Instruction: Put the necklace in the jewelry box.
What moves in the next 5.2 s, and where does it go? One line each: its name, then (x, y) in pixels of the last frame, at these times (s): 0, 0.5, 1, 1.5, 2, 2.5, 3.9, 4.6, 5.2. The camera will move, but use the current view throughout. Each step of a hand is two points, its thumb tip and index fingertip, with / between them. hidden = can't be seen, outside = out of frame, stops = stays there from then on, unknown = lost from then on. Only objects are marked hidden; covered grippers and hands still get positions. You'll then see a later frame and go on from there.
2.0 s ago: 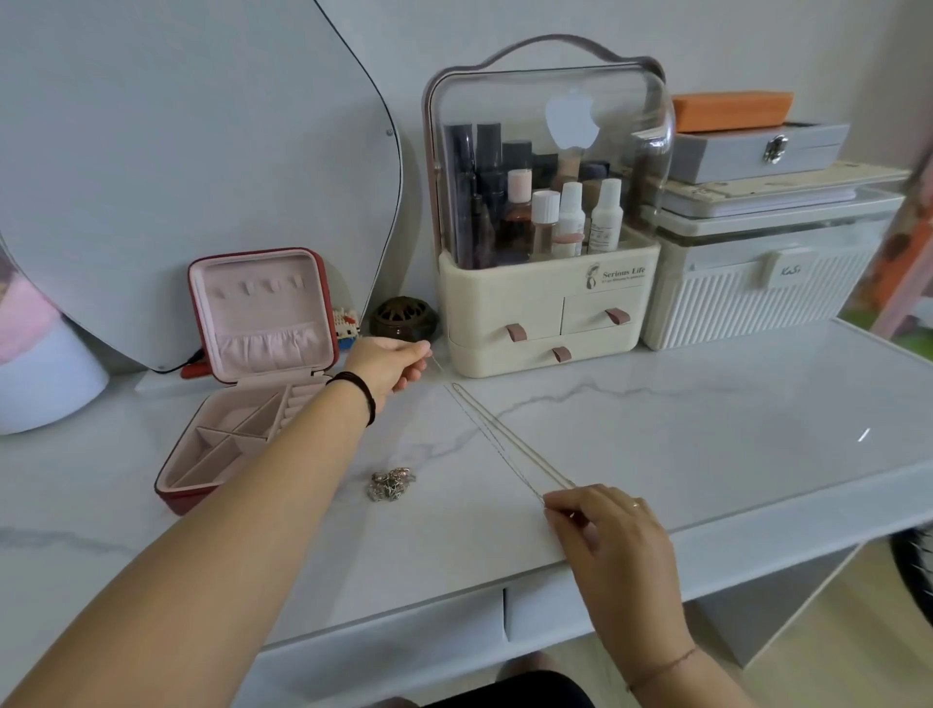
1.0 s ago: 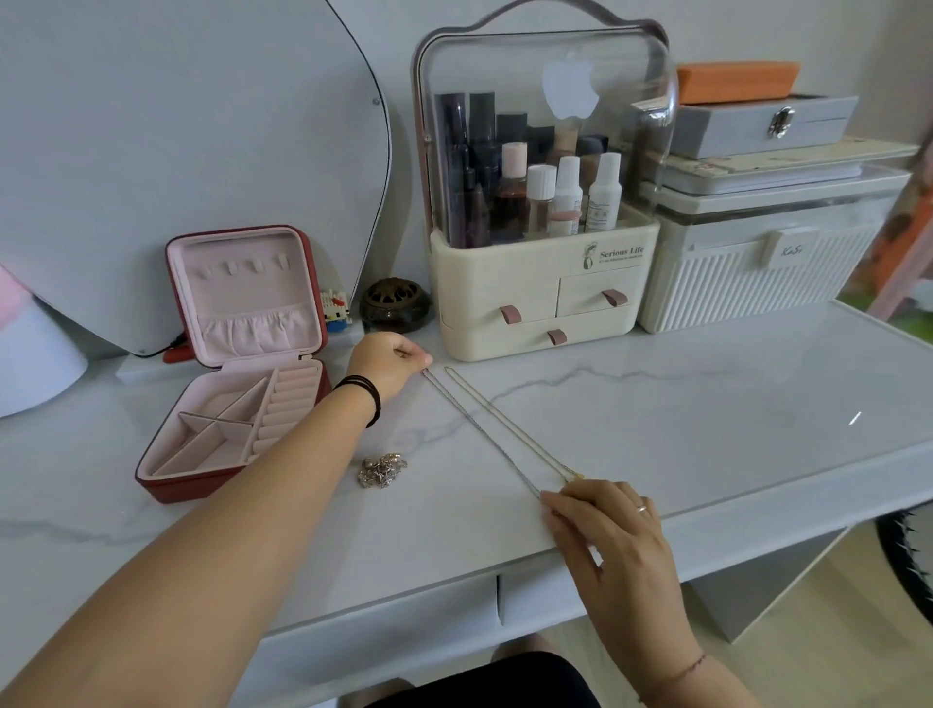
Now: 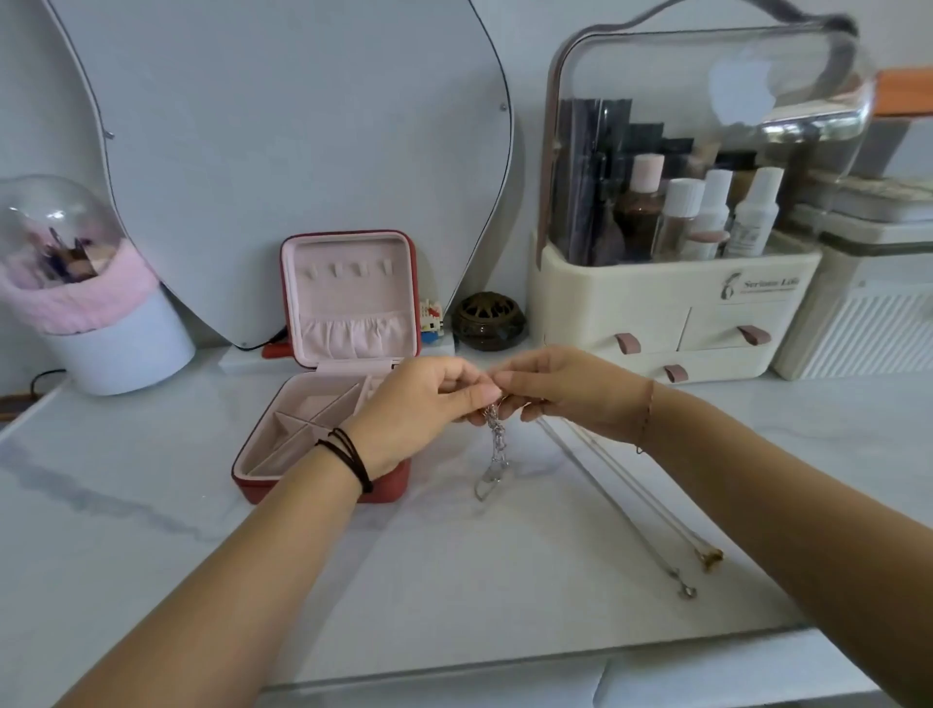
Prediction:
tangled bunch of necklace chains: (496, 435) (490, 403) (507, 409) (515, 400) (499, 401) (502, 392) (510, 401) (480, 384) (501, 388)
left hand: (495, 392)/(496, 394) (496, 350)/(496, 354) (502, 392)/(499, 374) (516, 404)/(518, 408) (500, 388)/(507, 396) (482, 398)/(499, 386) (496, 357)/(509, 368) (479, 360)/(496, 364) (494, 372)/(502, 374)
right hand: (495, 378)/(481, 395) (487, 387)/(475, 390) (505, 370)/(490, 368) (503, 348)/(506, 349) (518, 360)/(493, 371) (505, 365)/(510, 377) (504, 366)/(502, 373) (494, 376)/(501, 381) (507, 356)/(506, 360)

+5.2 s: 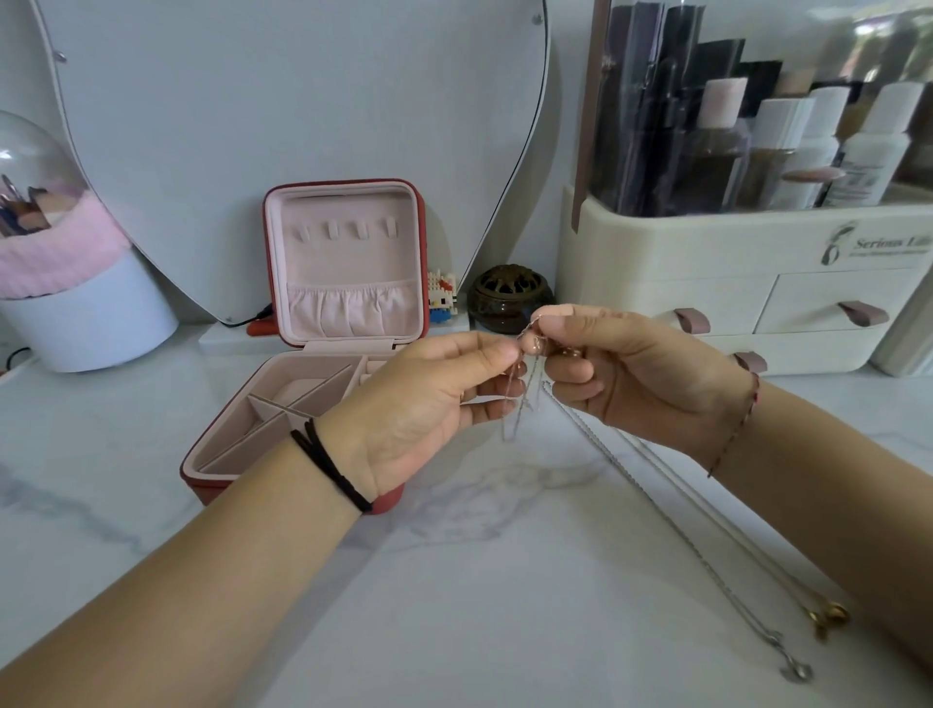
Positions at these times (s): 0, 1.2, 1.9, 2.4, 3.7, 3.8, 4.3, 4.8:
tangled bunch of necklace chains: (531, 368) (530, 358) (526, 376) (513, 377) (531, 369) (538, 375) (516, 378) (536, 374)
left hand: (519, 350)/(530, 354) (452, 315)/(446, 341) (527, 361)/(535, 361) (516, 364)/(519, 364) (523, 338)/(526, 345) (510, 330)/(522, 335) (505, 337)/(504, 343) (548, 400)/(540, 379)
right hand: (538, 328)/(536, 333) (553, 318)/(529, 319) (533, 336)/(506, 321) (508, 367)/(507, 354) (526, 342)/(539, 347) (532, 340)/(540, 342) (551, 322)/(552, 324) (549, 320)/(556, 329)

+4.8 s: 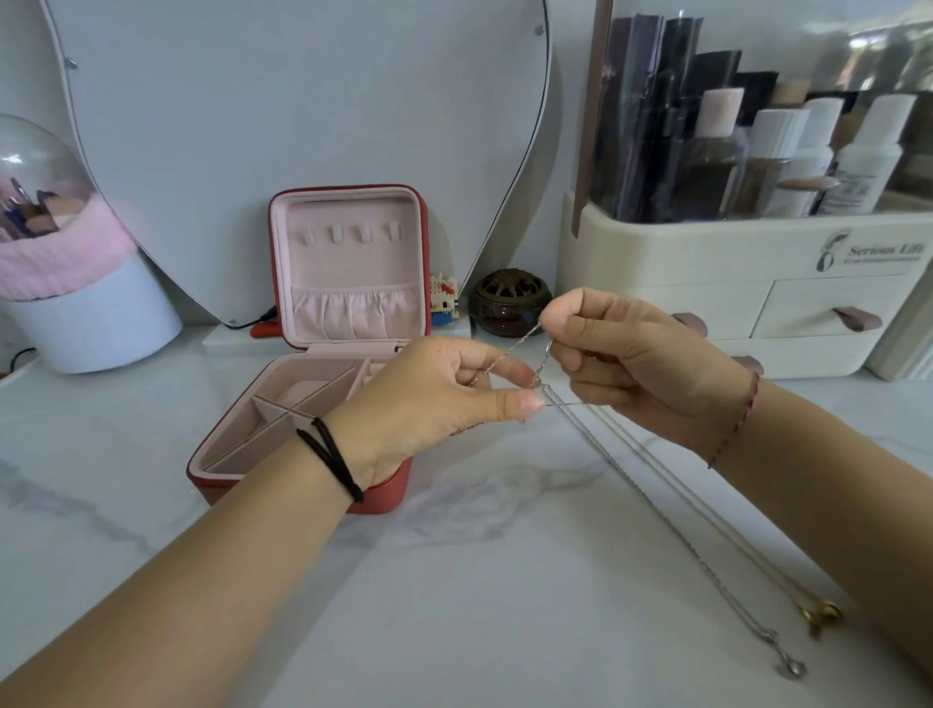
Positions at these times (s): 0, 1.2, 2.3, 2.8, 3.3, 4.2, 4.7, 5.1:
tangled bunch of necklace chains: (536, 377) (521, 390) (505, 361) (499, 379) (485, 353) (535, 305) (528, 352) (516, 357)
left hand: (549, 402)/(541, 382) (519, 379)/(513, 373) (505, 342)/(492, 376) (492, 338)/(485, 361) (474, 305)/(478, 335) (451, 308)/(454, 351) (507, 336)/(519, 340) (514, 336)/(529, 346)
right hand: (549, 323)/(556, 332) (538, 343)/(552, 350) (522, 365)/(522, 366) (531, 356)/(536, 348) (515, 380)/(508, 373) (582, 290)/(561, 275) (539, 318)/(518, 297) (522, 324)/(500, 291)

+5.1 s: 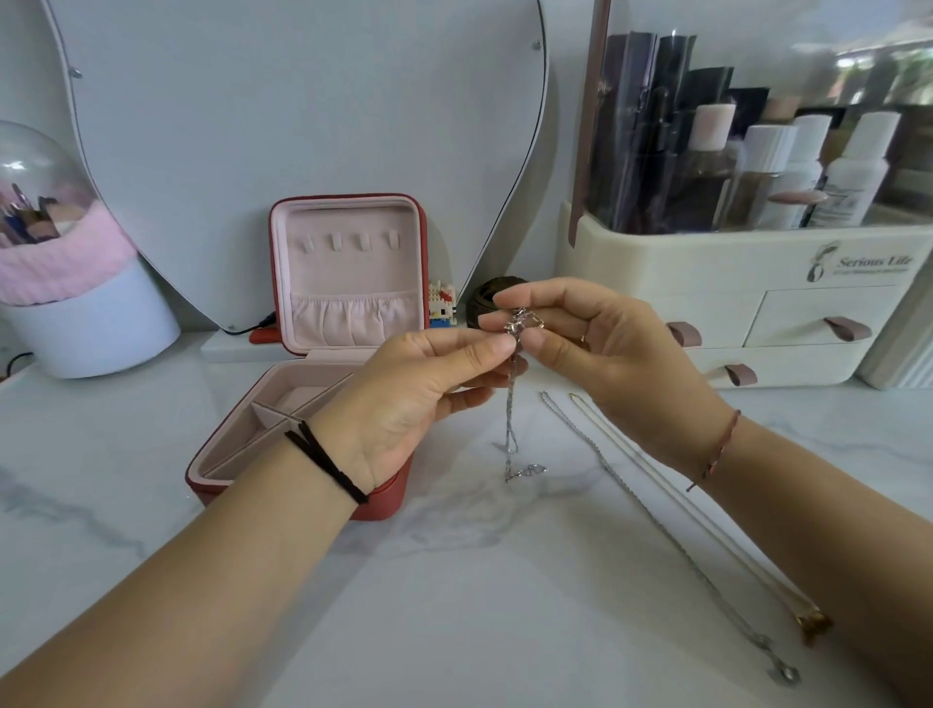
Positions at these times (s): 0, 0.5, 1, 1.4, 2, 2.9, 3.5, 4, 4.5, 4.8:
tangled bunch of necklace chains: (513, 365) (502, 365) (520, 375) (513, 366) (510, 375) (515, 391) (514, 372) (527, 376) (533, 374) (544, 348)
left hand: (512, 344)/(526, 355) (501, 342)/(518, 352) (523, 366)/(529, 366) (518, 356)/(527, 352) (515, 364)/(517, 352) (522, 364)/(533, 359) (505, 360)/(522, 372) (511, 365)/(528, 374) (517, 366)/(527, 383) (489, 332)/(498, 345)
right hand: (519, 332)/(498, 300) (527, 336)/(513, 310) (526, 342)/(518, 313) (519, 342)/(515, 313) (533, 338)/(525, 314) (525, 343)/(518, 336) (539, 325)/(540, 316) (539, 334)/(544, 323) stops

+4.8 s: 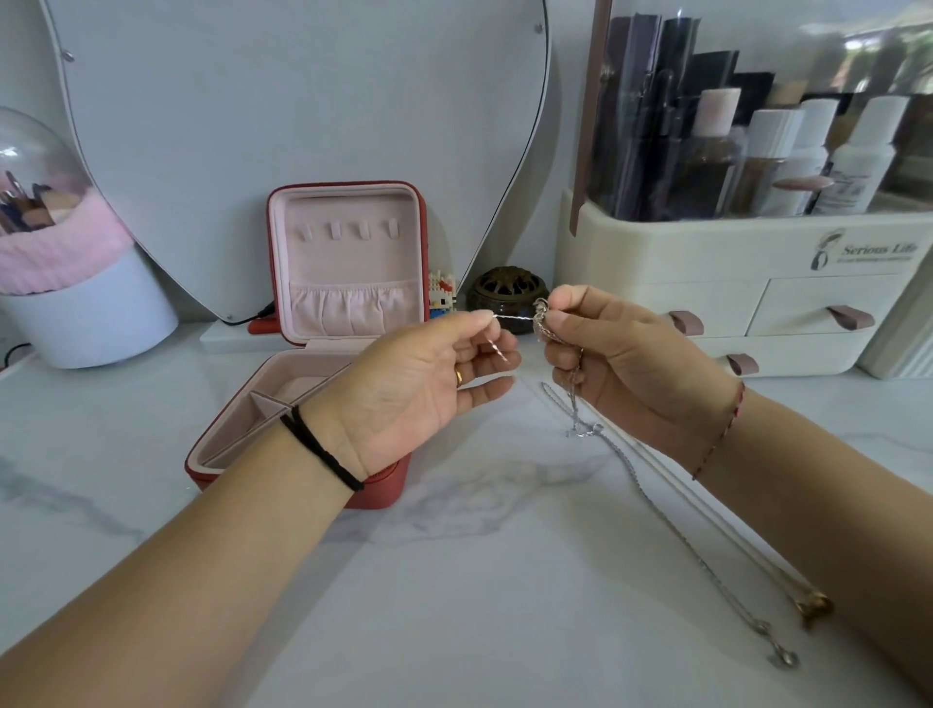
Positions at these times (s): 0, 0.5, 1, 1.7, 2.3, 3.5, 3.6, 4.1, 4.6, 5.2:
tangled bunch of necklace chains: (545, 336) (549, 316) (557, 307) (530, 353) (516, 371) (515, 382) (508, 382) (534, 378) (516, 373) (547, 364)
left hand: (491, 319)/(499, 333) (423, 272)/(427, 304) (433, 297)/(431, 332) (509, 328)/(519, 330) (510, 349)/(522, 350) (502, 348)/(518, 348) (496, 355)/(513, 359) (529, 347)/(536, 341) (512, 338)/(523, 339) (510, 359)/(521, 373)
right hand: (542, 320)/(551, 307) (567, 302)/(579, 290) (570, 299)/(574, 284) (531, 324)/(539, 307) (529, 324)/(515, 321) (516, 323)/(530, 349) (509, 330)/(526, 354) (530, 319)/(538, 342) (517, 354)/(519, 346) (558, 303)/(557, 306)

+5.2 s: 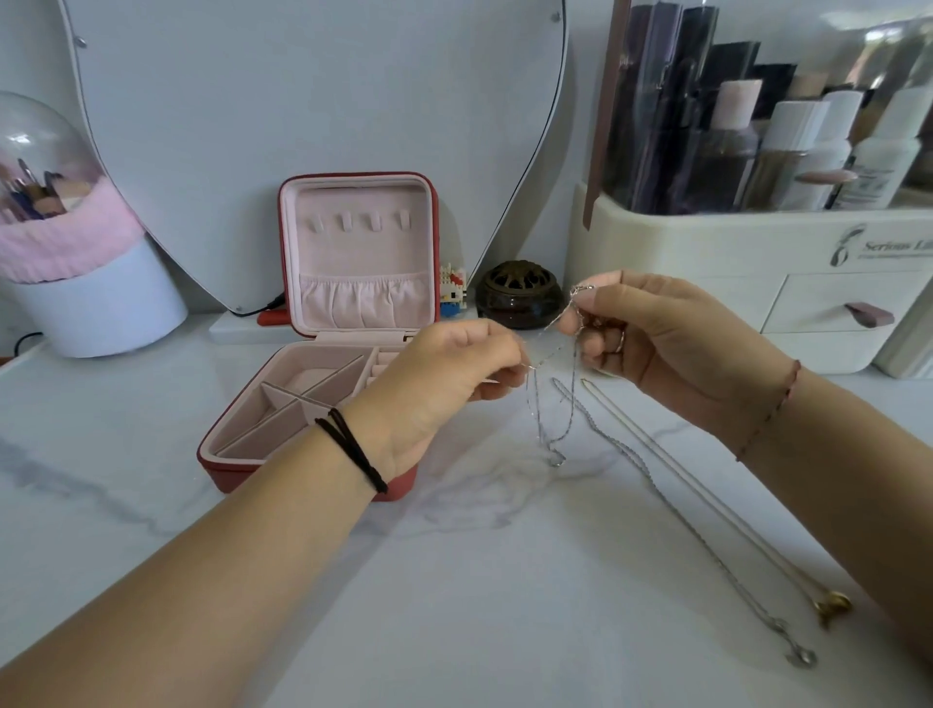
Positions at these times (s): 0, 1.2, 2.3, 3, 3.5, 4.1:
tangled bunch of necklace chains: (561, 358) (556, 371) (533, 362) (536, 382) (544, 385) (524, 380)
left hand: (524, 352)/(536, 366) (528, 330)/(535, 346) (536, 365)/(530, 344) (519, 347)/(525, 345) (548, 359)/(552, 354) (511, 354)/(534, 365)
right hand: (573, 297)/(572, 299) (556, 313)/(535, 332) (554, 315)/(545, 325) (538, 336)/(536, 341) (546, 329)/(540, 335) (540, 351)/(535, 350)

